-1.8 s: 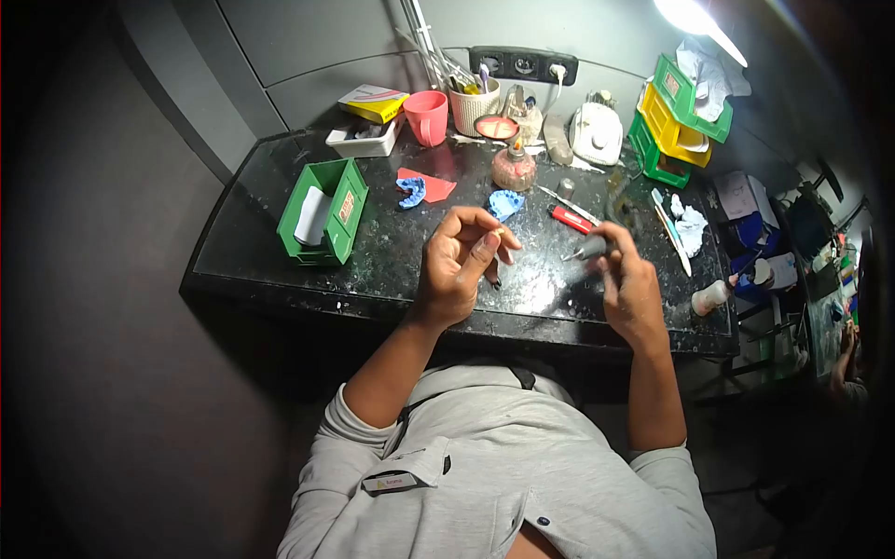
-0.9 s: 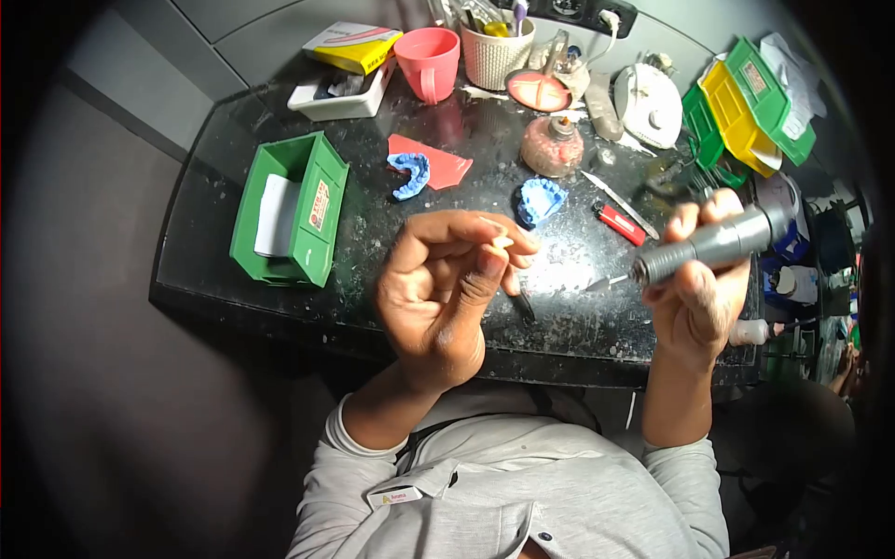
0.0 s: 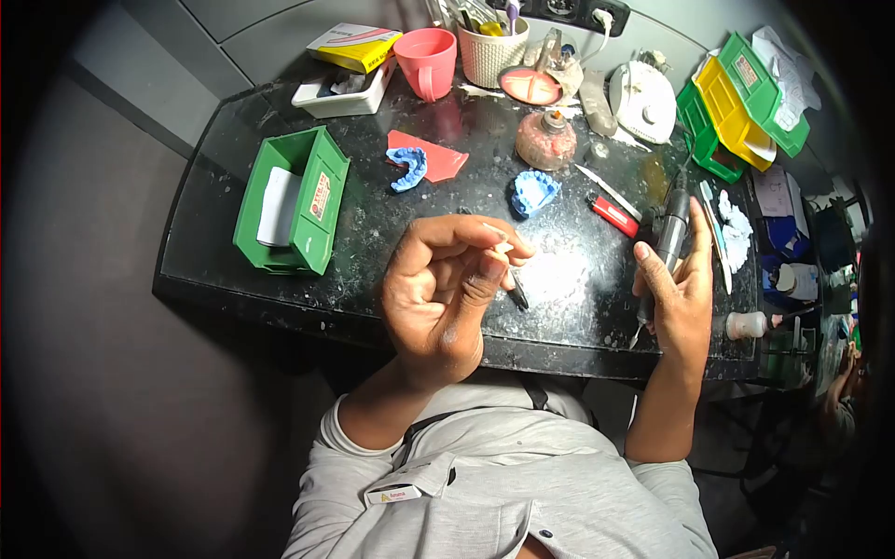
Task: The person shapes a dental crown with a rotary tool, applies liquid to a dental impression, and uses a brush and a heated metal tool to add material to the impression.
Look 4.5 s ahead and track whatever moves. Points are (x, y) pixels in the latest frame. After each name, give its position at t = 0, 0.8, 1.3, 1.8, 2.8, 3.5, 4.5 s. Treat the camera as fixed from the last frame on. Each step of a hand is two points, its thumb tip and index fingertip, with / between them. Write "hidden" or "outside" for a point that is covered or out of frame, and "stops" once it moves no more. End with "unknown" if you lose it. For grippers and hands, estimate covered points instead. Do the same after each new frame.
small white dental crown: (503, 247) (482, 246) (509, 266) (531, 285) (522, 286) stops
gray rotary handpiece: (668, 249) (619, 188) (579, 261) (566, 296) (561, 296) stops
left hand: (495, 254)/(487, 234) (483, 247)/(471, 230) (511, 266)/(497, 251) (537, 302)/(513, 269) (528, 289)/(512, 270) (526, 279)/(509, 265) (521, 281)/(507, 262)
right hand: (642, 241)/(685, 197) (621, 211)/(636, 167) (564, 289)/(574, 247) (523, 322)/(568, 298) (523, 307)/(564, 298) (527, 301)/(564, 295) (521, 299)/(568, 301)

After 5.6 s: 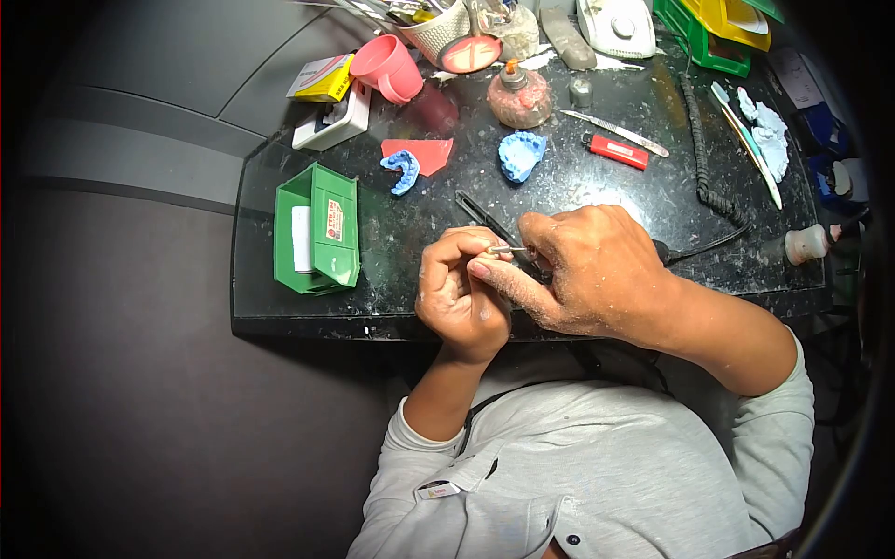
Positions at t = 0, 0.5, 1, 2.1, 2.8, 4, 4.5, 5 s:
small white dental crown: (491, 254) (491, 253) (491, 254) (492, 236) (493, 245) stops
gray rotary handpiece: (540, 257) (541, 256) hidden (552, 241) (547, 242) stops

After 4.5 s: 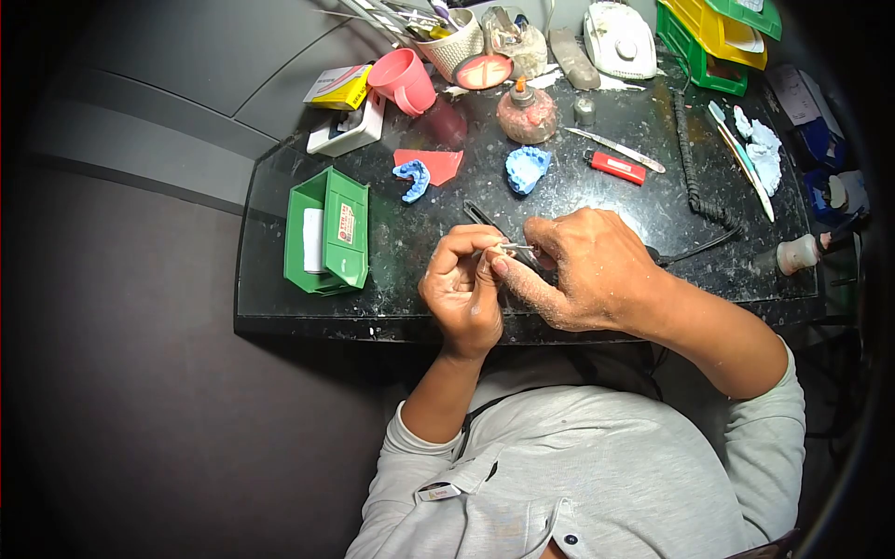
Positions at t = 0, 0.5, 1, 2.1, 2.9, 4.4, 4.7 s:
small white dental crown: (498, 249) (497, 248) (497, 248) (501, 242) (491, 238) (466, 243) (471, 231)
gray rotary handpiece: (544, 253) (544, 252) (545, 251) (554, 236) (581, 214) (588, 75) (588, 75)
right hand: (509, 266)/(550, 258) (508, 265)/(548, 256) (509, 263)/(551, 256) (526, 251)/(536, 249) (538, 228)/(556, 224) (600, 29)/(598, 16) (478, 131)/(485, 112)

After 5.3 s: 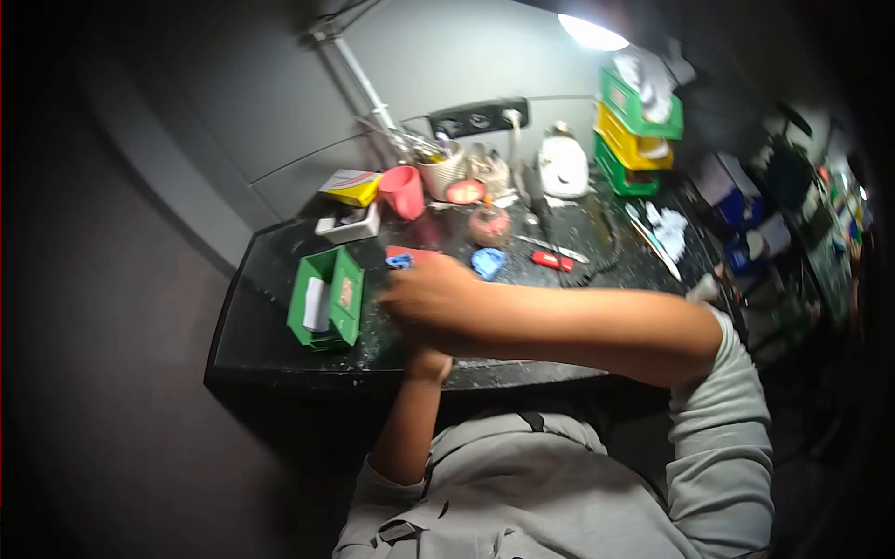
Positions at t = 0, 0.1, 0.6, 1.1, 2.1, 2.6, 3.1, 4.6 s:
small white dental crown: (464, 271) (466, 267) (475, 250) hidden hidden hidden hidden hidden
blue horseshoe-shaped dental impression: (400, 261) (400, 261) (400, 261) (406, 272) (409, 262) (399, 251) (393, 240) (535, 336)
thin black-handled brush: hidden hidden (732, 254) (737, 255) (745, 256) (740, 252) (755, 257) (645, 311)
left hand: (423, 310)/(438, 289) (446, 303)/(451, 296) (463, 249)/(475, 245) (422, 273)/(402, 248) (429, 260)/(413, 252) (421, 250)/(399, 235) (422, 241)/(394, 219) (549, 357)/(542, 294)
right hand: (406, 331)/(402, 316) (444, 313)/(435, 299) (496, 251)/(492, 247) (555, 318)/(551, 308) (742, 227)/(749, 248) (743, 221)/(746, 238) (759, 229)/(761, 244) (663, 320)/(644, 311)

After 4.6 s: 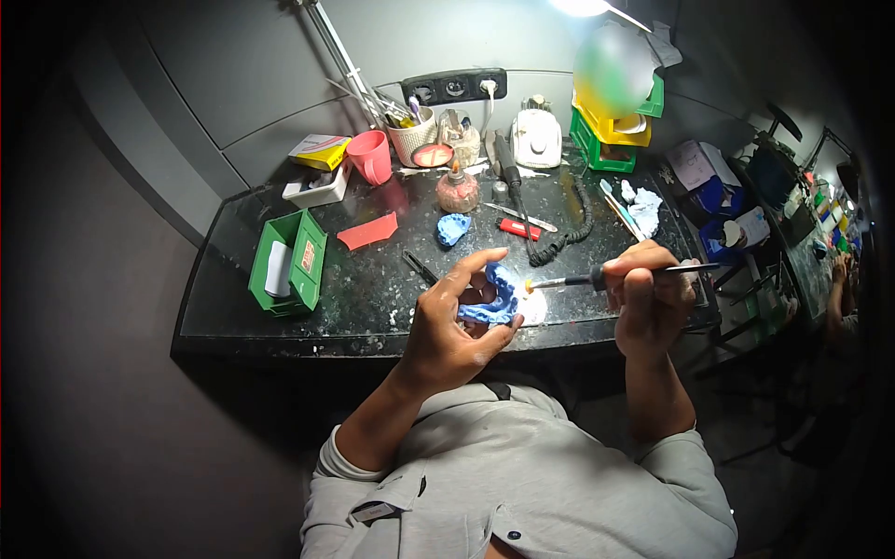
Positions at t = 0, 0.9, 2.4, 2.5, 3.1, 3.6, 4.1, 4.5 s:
blue horseshoe-shaped dental impression: (498, 298) (494, 302) (448, 285) (439, 285) (318, 334) (293, 394) (289, 397) (282, 384)
thin black-handled brush: (615, 277) (579, 306) (717, 247) stops
metal air blow gun with long nozzle: hidden hidden hidden (650, 363) (655, 396) (518, 429) (460, 442) (474, 430)
left hand: (512, 320)/(505, 253) (495, 312)/(509, 253) (468, 293)/(446, 254) (456, 290)/(436, 252) (343, 330)/(302, 293) (314, 368)/(270, 355) (314, 371)/(254, 364) (327, 382)/(249, 353)
right hand: (635, 281)/(614, 273) (569, 315)/(571, 297) (649, 373)/(671, 371) (631, 376)/(652, 369) (646, 402)/(655, 405) (498, 439)/(537, 428) (451, 455)/(484, 444) (454, 445)/(502, 433)

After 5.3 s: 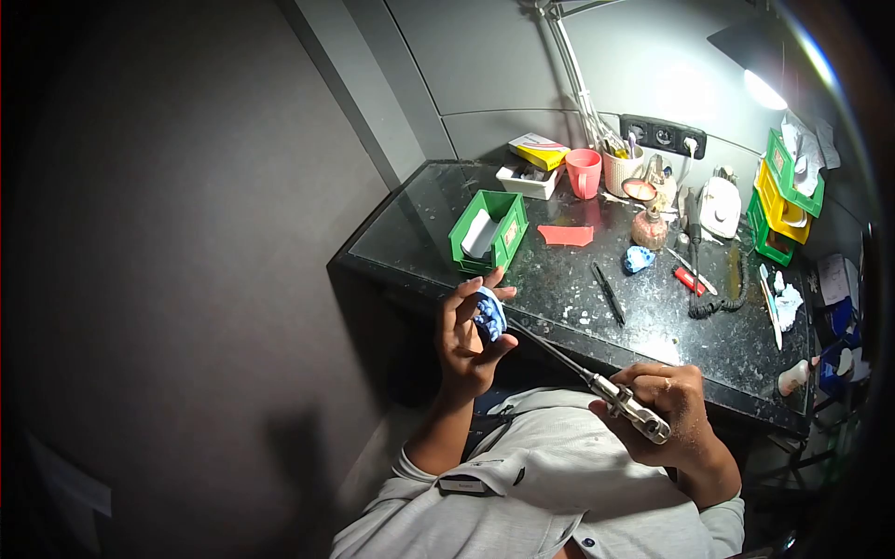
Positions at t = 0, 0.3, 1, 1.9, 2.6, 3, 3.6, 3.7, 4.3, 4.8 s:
blue horseshoe-shaped dental impression: (489, 314) (490, 315) (507, 314) (521, 313) (559, 305) (593, 278) (623, 267) (619, 266) (620, 264) (635, 268)
metal air blow gun with long nozzle: (621, 401) (618, 401) (724, 451) (742, 439) hidden hidden hidden hidden hidden hidden
left hand: (521, 343)/(476, 276) (520, 343)/(476, 275) (530, 317)/(508, 277) (544, 316)/(528, 275) (581, 317)/(564, 270) (611, 291)/(602, 252) (643, 278)/(626, 242) (640, 276)/(622, 239) (646, 277)/(627, 243) (644, 281)/(641, 242)
right hand: (598, 408)/(643, 414) (595, 410)/(641, 417) (709, 454)/(707, 458) (738, 442)/(739, 449) (691, 353)/(695, 346) (691, 328)/(686, 326) (673, 251)/(669, 245) (672, 253)/(670, 246) stops

